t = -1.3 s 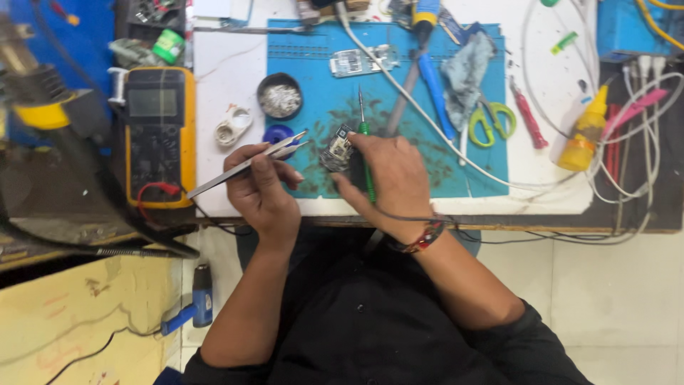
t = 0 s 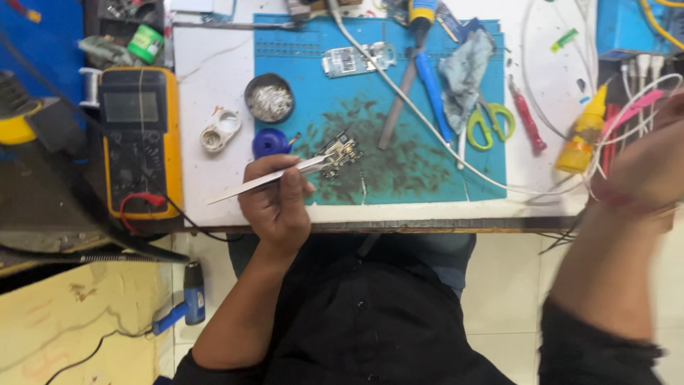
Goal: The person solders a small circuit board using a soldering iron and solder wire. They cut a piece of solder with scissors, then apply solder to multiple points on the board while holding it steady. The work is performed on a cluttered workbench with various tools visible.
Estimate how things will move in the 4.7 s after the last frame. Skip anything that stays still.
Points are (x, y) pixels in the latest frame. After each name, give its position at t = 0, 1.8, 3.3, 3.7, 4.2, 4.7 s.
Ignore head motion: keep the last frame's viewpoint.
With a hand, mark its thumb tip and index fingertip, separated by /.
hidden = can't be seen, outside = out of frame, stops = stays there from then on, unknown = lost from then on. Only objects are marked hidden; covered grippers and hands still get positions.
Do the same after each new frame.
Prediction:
metal tweezers: (273, 179) (356, 91) stops
blue desoldering wick spool: (271, 144) (271, 144) (275, 149) (315, 178) (322, 175) (322, 176)
soldering iron: hidden hidden (432, 215) (406, 206) (400, 232) (397, 229)
left hand: (294, 172)/(291, 161) outside/(123, 0) (295, 159)/(265, 135) (330, 190)/(313, 164) (335, 189)/(319, 163) (336, 192)/(319, 165)

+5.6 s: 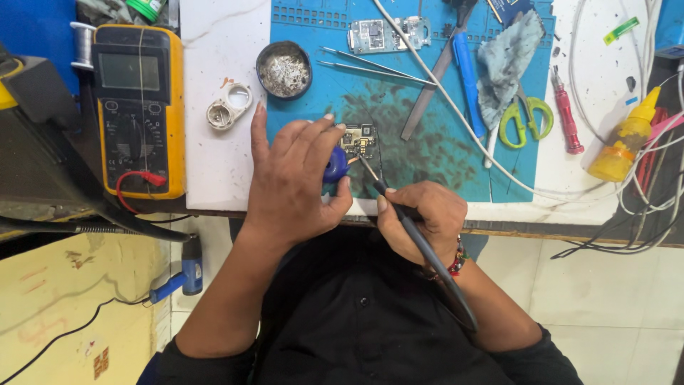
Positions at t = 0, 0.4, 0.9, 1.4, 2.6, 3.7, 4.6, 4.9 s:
soldering iron: (408, 227) (408, 228) (410, 224) (399, 215) (400, 219) stops
left hand: (345, 178)/(337, 127) (346, 178)/(331, 147) (346, 179)/(324, 148) (343, 175)/(326, 143) (345, 172)/(333, 137) stops
right hand: (382, 199)/(394, 195) (382, 201)/(395, 198) (387, 201)/(402, 198) (379, 185)/(375, 166) (377, 186)/(378, 159) (384, 200)/(397, 190) stops

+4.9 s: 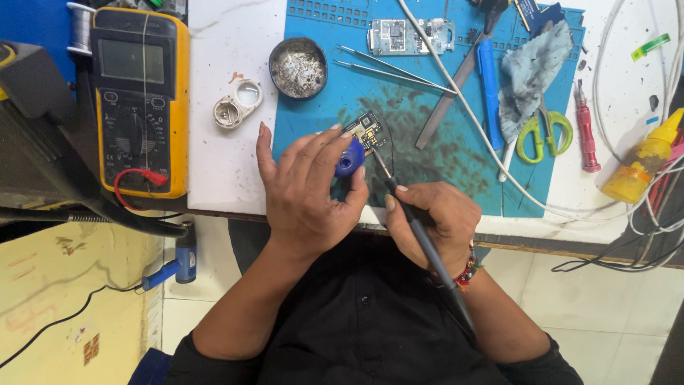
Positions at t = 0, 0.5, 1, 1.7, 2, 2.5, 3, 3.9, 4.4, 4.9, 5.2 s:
blue desoldering wick spool: (347, 157) (348, 155) (346, 154) (350, 158) (349, 159) (349, 158) (343, 156) (231, 212) (270, 238) (320, 232) (346, 187)
left hand: (358, 171)/(346, 137) (358, 169)/(346, 136) (358, 169)/(346, 136) (361, 170)/(349, 136) (361, 170)/(348, 136) (360, 171)/(348, 137) (353, 169)/(340, 134) (251, 230)/(212, 183) (286, 255)/(249, 214) (336, 242)/(309, 203) (363, 208)/(344, 159)

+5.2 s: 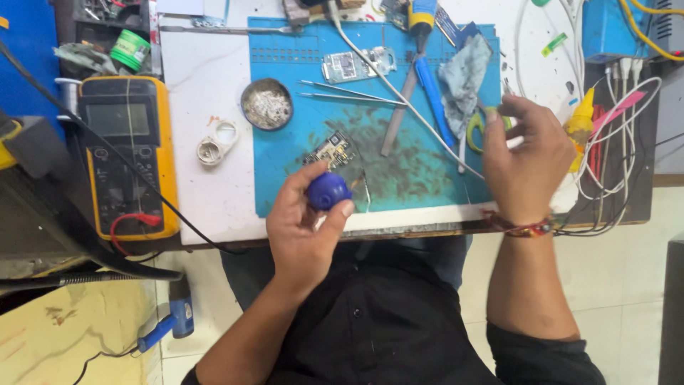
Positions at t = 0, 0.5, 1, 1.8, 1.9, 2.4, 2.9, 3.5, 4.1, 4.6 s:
blue desoldering wick spool: (328, 192) (333, 198) (329, 204) (338, 208) (341, 207) (352, 214) (353, 216) (348, 214) (339, 215) (347, 218)
green-handled scissors: (486, 120) (505, 139) (509, 158) (392, 232) (388, 229) (385, 226) (385, 225) (380, 229) (385, 232) (388, 229)
left hand: (347, 209)/(323, 168) (353, 208)/(330, 173) (355, 211)/(328, 185) (363, 203)/(340, 187) (365, 202)/(343, 187) (372, 205)/(356, 199) (373, 205)/(355, 200) (370, 204)/(351, 196) (363, 204)/(338, 197) (371, 208)/(346, 199)
right hand: (487, 114)/(495, 103) (499, 149)/(517, 146) (500, 173)/(517, 164) (396, 261)/(380, 235) (389, 258)/(374, 234) (382, 250)/(375, 238) (382, 249)/(375, 238) (375, 250)/(378, 250) (396, 260)/(370, 246) (396, 257)/(375, 246)

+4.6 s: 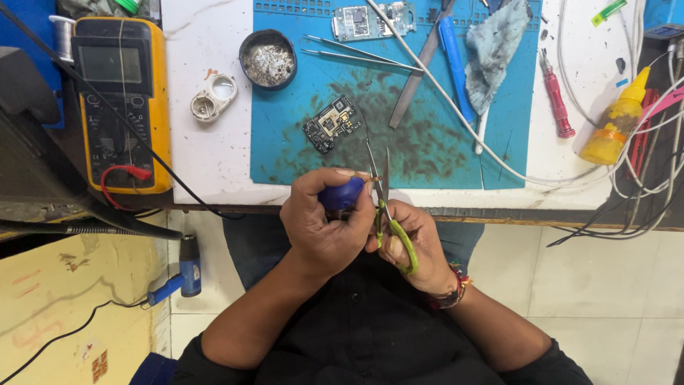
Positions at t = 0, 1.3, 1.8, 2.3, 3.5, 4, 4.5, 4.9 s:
blue desoldering wick spool: (341, 196) (341, 194) (342, 194) (341, 193) (335, 195) (322, 189) (330, 199) (337, 202)
green-handled scissors: (385, 212) (385, 210) (384, 210) (386, 213) (402, 217) (430, 172) (452, 114) (451, 111)
left hand: (369, 188)/(340, 175) (369, 186)/(342, 174) (368, 186)/(343, 173) (369, 186)/(342, 174) (355, 180)/(328, 170) (350, 179)/(318, 173) (360, 186)/(330, 180) (366, 192)/(339, 186)
right hand: (394, 243)/(375, 231) (391, 242)/(380, 231) (388, 242)/(381, 234) (394, 245)/(381, 238) (418, 227)/(386, 225) (411, 182)/(435, 163) (445, 150)/(447, 133) (379, 194)/(383, 177)

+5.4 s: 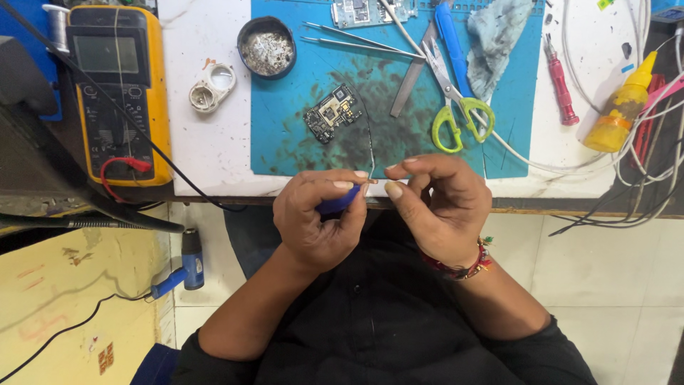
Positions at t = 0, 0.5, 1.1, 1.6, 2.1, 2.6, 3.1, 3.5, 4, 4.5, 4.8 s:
blue desoldering wick spool: (338, 200) (349, 212) (344, 204) (355, 210) (346, 185) (340, 207) (323, 195) (349, 199) (346, 192) (328, 167) hidden
left hand: (365, 183)/(341, 184) (366, 193)/(354, 201) (364, 183)/(347, 192) (372, 192)/(359, 194) (371, 199)/(360, 168) (352, 185)/(345, 190) (359, 202)/(355, 205) (369, 195)/(354, 185) (363, 199)/(352, 149) (337, 171)/(331, 155) (324, 169)/(325, 161)
right hand: (396, 187)/(408, 165) (387, 192)/(408, 157) (396, 178)/(422, 157) (387, 187)/(417, 178) (394, 183)/(415, 180) (397, 176)/(407, 160) (390, 180)/(392, 162) (389, 175)/(415, 166) (389, 171)/(416, 166) (375, 160)/(393, 160) (386, 127)/(398, 115)

